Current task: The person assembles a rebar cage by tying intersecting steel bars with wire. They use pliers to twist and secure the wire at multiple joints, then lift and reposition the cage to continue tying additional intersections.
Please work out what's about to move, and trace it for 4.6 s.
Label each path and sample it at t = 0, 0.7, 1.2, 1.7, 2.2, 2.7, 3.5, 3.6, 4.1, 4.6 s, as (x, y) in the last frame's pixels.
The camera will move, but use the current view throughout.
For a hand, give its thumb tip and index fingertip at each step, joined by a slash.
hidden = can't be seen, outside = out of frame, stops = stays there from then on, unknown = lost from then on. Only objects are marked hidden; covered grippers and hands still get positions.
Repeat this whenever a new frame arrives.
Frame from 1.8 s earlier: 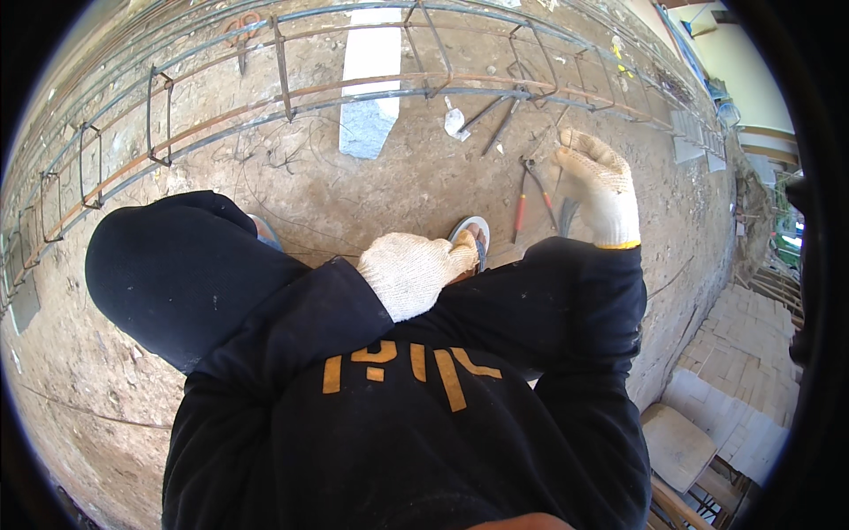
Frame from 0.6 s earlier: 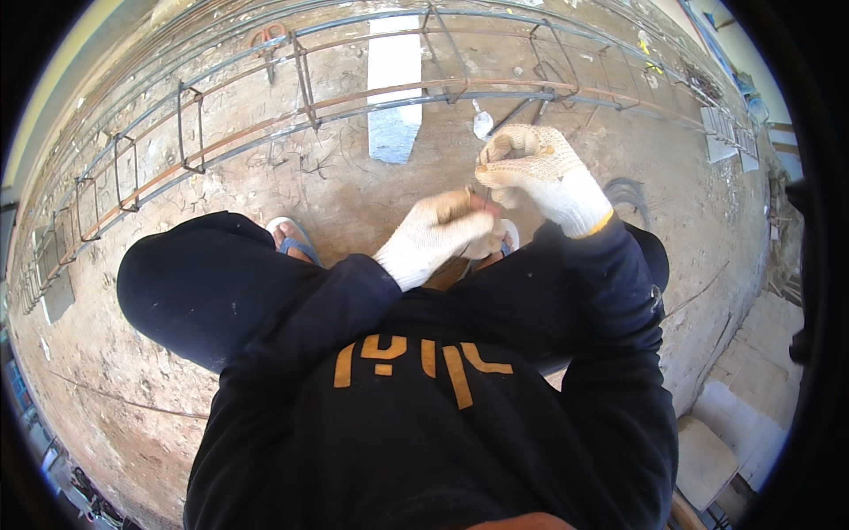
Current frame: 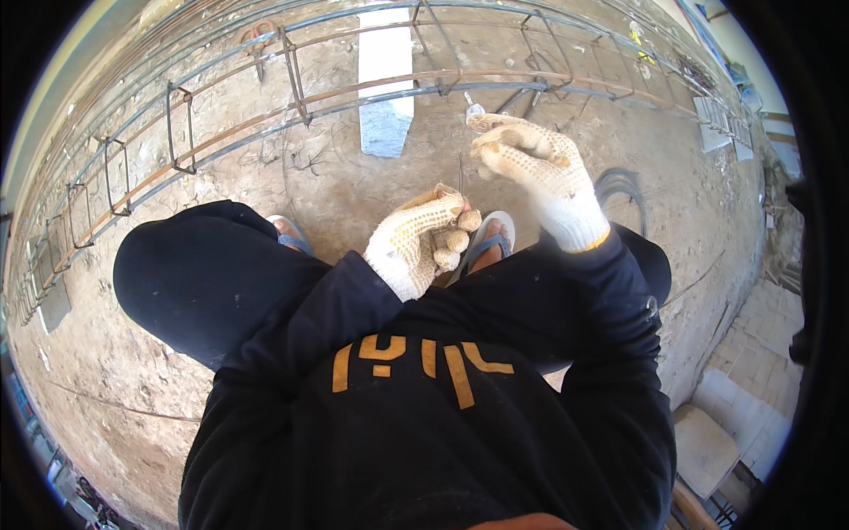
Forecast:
thin tie wire strands: (460, 179) (468, 219) (472, 223) (462, 234) (474, 227) (472, 222) (474, 217) (475, 194) (435, 184) (153, 410)
left hand: (446, 201)/(458, 205) (461, 209)/(460, 205) (465, 206)/(477, 210) (451, 220)/(455, 223) (463, 235)/(462, 233) (456, 224)/(459, 234) (450, 233)/(452, 237) (438, 237)/(440, 242) (363, 230)/(355, 210) unknown
right hand: (487, 159)/(480, 149) (483, 188)/(487, 176) (486, 184)/(489, 179) (504, 204)/(479, 171) (494, 226)/(473, 199) (499, 235)/(470, 192) (504, 209)/(491, 195) (519, 174)/(513, 152) (531, 159)/(506, 133) unknown

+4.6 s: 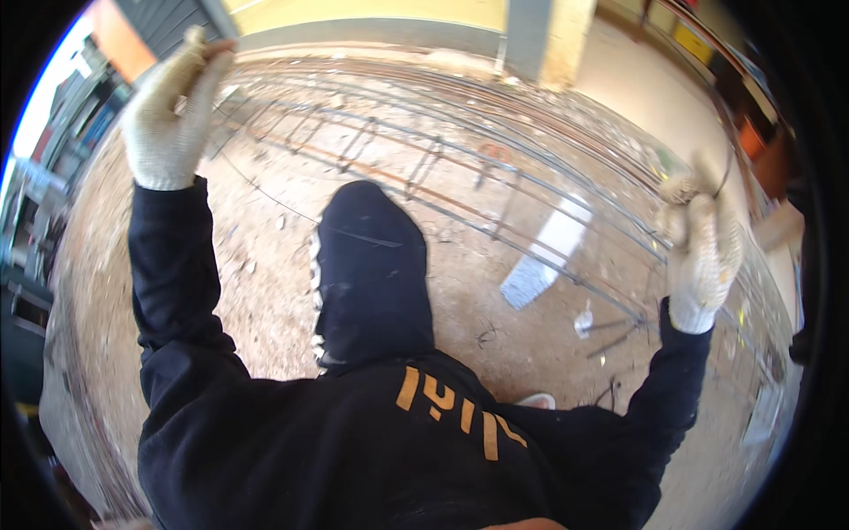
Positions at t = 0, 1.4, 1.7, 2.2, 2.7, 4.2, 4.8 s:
thin tie wire strands: (385, 244) (405, 221) (472, 221) (417, 287) (327, 353) hidden (477, 52)
left hand: (226, 64)/(218, 35) (311, 229)/(315, 224) (348, 178)/(407, 245) (217, 264)/(277, 229) (103, 146)/(149, 152) (111, 47)/(122, 49) outside
right hand: (695, 203)/(690, 169) (564, 230)/(549, 231) (569, 233)/(555, 216) (578, 272)/(563, 264) (506, 397)/(495, 384) (642, 382)/(632, 372) (643, 242)/(677, 192)

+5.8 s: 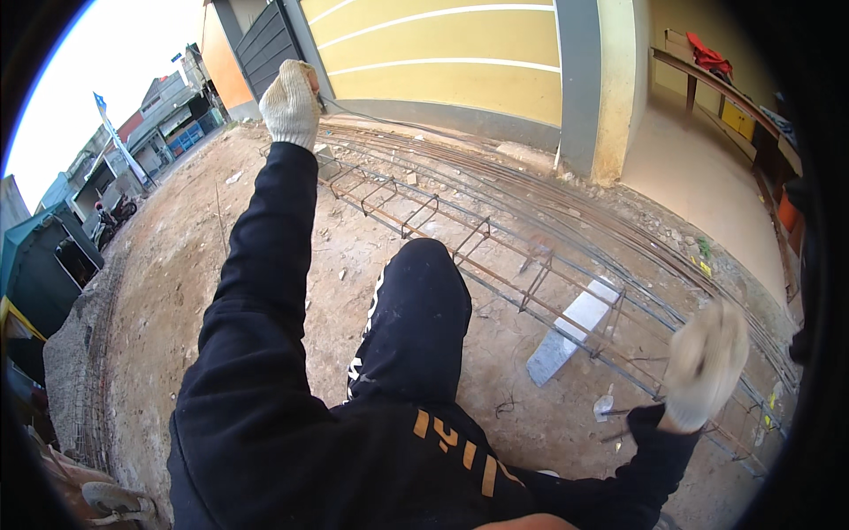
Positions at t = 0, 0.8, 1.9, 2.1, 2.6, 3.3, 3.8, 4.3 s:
thin tie wire strands: (398, 152) (389, 274) (459, 275) (489, 193) (419, 281) (426, 282) (461, 305) (477, 322)
left hand: (293, 56)/(317, 74) (294, 66)/(302, 80) (354, 85)/(367, 106) (325, 106)/(349, 125) (299, 199)/(288, 196) (326, 217)/(329, 219) (398, 156)/(385, 171) (428, 161)/(415, 168)
right hand: (675, 341)/(654, 345) (519, 443)/(521, 446) (591, 399)/(581, 380) (674, 286)/(665, 273) (507, 365)/(500, 364) (526, 355)/(518, 347) (617, 508)/(613, 506) (658, 529)/(659, 503)

